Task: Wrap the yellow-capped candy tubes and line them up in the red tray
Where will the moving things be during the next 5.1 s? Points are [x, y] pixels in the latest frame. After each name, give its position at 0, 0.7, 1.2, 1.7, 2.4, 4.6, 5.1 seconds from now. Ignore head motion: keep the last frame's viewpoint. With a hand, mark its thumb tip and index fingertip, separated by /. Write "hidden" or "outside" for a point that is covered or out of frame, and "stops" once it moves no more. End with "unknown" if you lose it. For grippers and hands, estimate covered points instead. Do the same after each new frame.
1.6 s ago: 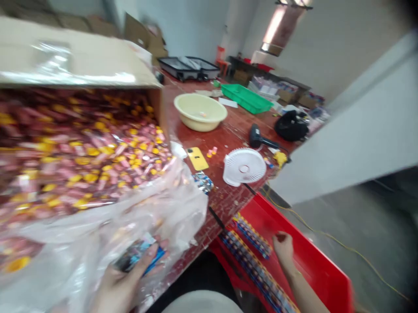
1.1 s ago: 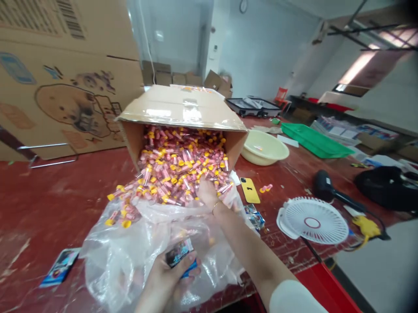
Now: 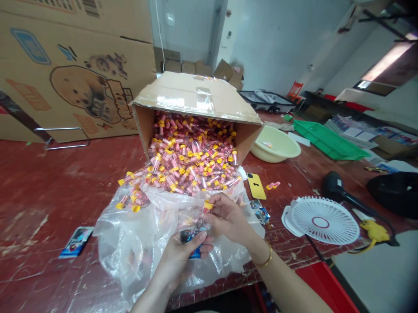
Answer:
yellow-capped candy tube: [205, 212] [214, 218] [213, 216] [216, 211] [208, 233] hidden outside
left hand: [208, 231]/[207, 233] [213, 237]/[212, 232] [215, 238]/[211, 239] [214, 239]/[210, 241] [211, 223]/[215, 224] unknown
right hand: [206, 215]/[211, 207] [210, 225]/[217, 214] [210, 215]/[217, 210] [216, 214]/[219, 211] [202, 272]/[205, 224] unknown

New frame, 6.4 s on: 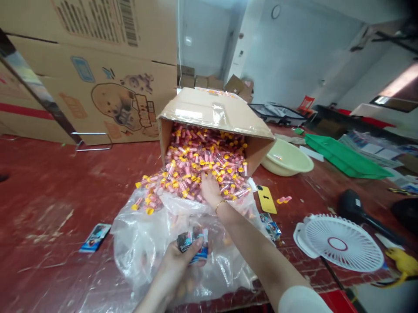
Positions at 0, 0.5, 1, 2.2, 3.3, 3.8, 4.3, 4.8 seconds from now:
stack of blue printed wrappers: [193, 243] [199, 244] [202, 247] [214, 249] [276, 297] [262, 291] [259, 279] [252, 273]
yellow-capped candy tube: hidden [221, 205] [214, 232] [228, 248] [295, 294] outside outside outside
left hand: [204, 237]/[206, 238] [216, 246]/[212, 244] [215, 236]/[216, 236] [232, 251]/[227, 243] outside [279, 285]/[272, 281] [272, 281]/[266, 264] [264, 275]/[257, 264]
right hand: [206, 183]/[200, 177] [221, 209]/[222, 201] [213, 249]/[216, 226] [234, 250]/[240, 235] [309, 302]/[318, 299] outside outside outside

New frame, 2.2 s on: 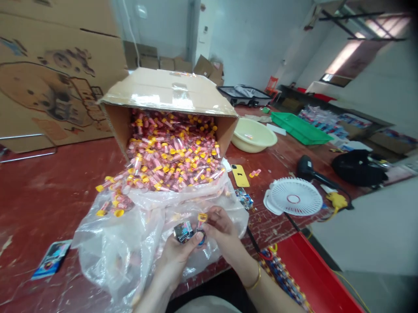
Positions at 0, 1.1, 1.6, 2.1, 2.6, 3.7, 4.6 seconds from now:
stack of blue printed wrappers: [187, 233] [245, 256] [234, 255] [232, 246] [224, 243] [174, 233] [175, 234]
yellow-capped candy tube: [201, 229] [260, 248] [298, 251] outside outside hidden hidden
yellow-capped candy tube: hidden hidden hidden hidden hidden [200, 195] [185, 212]
left hand: [203, 231]/[200, 224] [265, 263]/[259, 266] [248, 246]/[243, 244] [242, 245]/[238, 232] [235, 242]/[230, 234] [186, 227]/[189, 231] [193, 231]/[190, 231]
right hand: [204, 229]/[211, 214] [269, 252]/[277, 247] [303, 254]/[312, 255] outside [331, 300]/[335, 303] [203, 196]/[203, 187] [186, 215]/[189, 204]

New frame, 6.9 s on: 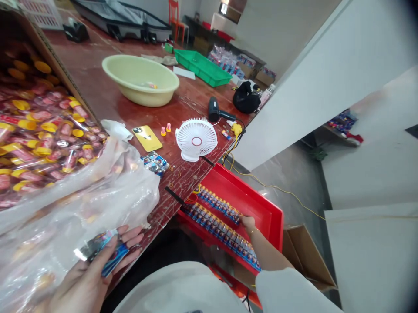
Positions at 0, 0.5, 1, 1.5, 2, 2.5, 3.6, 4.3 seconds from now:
stack of blue printed wrappers: [104, 251] [101, 257] [66, 275] outside outside outside outside outside
left hand: [123, 237]/[125, 227] [115, 238]/[119, 226] [83, 260]/[93, 256] outside outside outside/[7, 282] outside/[10, 265] outside/[22, 268]
right hand: [241, 210]/[243, 209] [242, 208]/[243, 207] [225, 200]/[225, 194] outside outside outside outside outside

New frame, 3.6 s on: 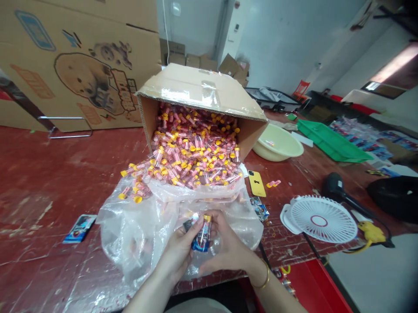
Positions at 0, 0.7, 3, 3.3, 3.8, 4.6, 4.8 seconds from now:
stack of blue printed wrappers: [197, 233] [200, 236] [217, 250] [193, 241] [163, 240] [181, 241] [182, 242]
yellow-capped candy tube: [205, 230] [212, 232] outside stops
yellow-capped candy tube: hidden hidden hidden hidden [176, 184] [197, 204] [193, 212]
left hand: [205, 219]/[210, 221] [215, 232]/[215, 228] [230, 243]/[222, 238] [204, 234]/[205, 235] [175, 227]/[177, 229] [198, 239]/[191, 232] [200, 239]/[192, 231]
right hand: [198, 263]/[204, 219] [204, 257]/[212, 223] outside [246, 217]/[242, 208] [175, 190]/[176, 180] [200, 204]/[203, 197] [197, 211]/[196, 208]

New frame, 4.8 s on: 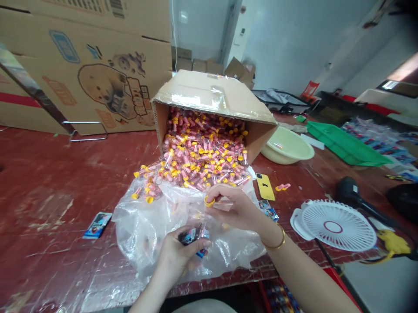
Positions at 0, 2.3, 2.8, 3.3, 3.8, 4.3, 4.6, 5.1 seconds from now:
stack of blue printed wrappers: [195, 241] hidden hidden hidden [182, 246] [189, 236] [185, 238] [190, 240]
yellow-capped candy tube: [207, 211] hidden outside hidden hidden hidden hidden hidden
yellow-capped candy tube: hidden hidden hidden hidden hidden [218, 196] [217, 208] [201, 217]

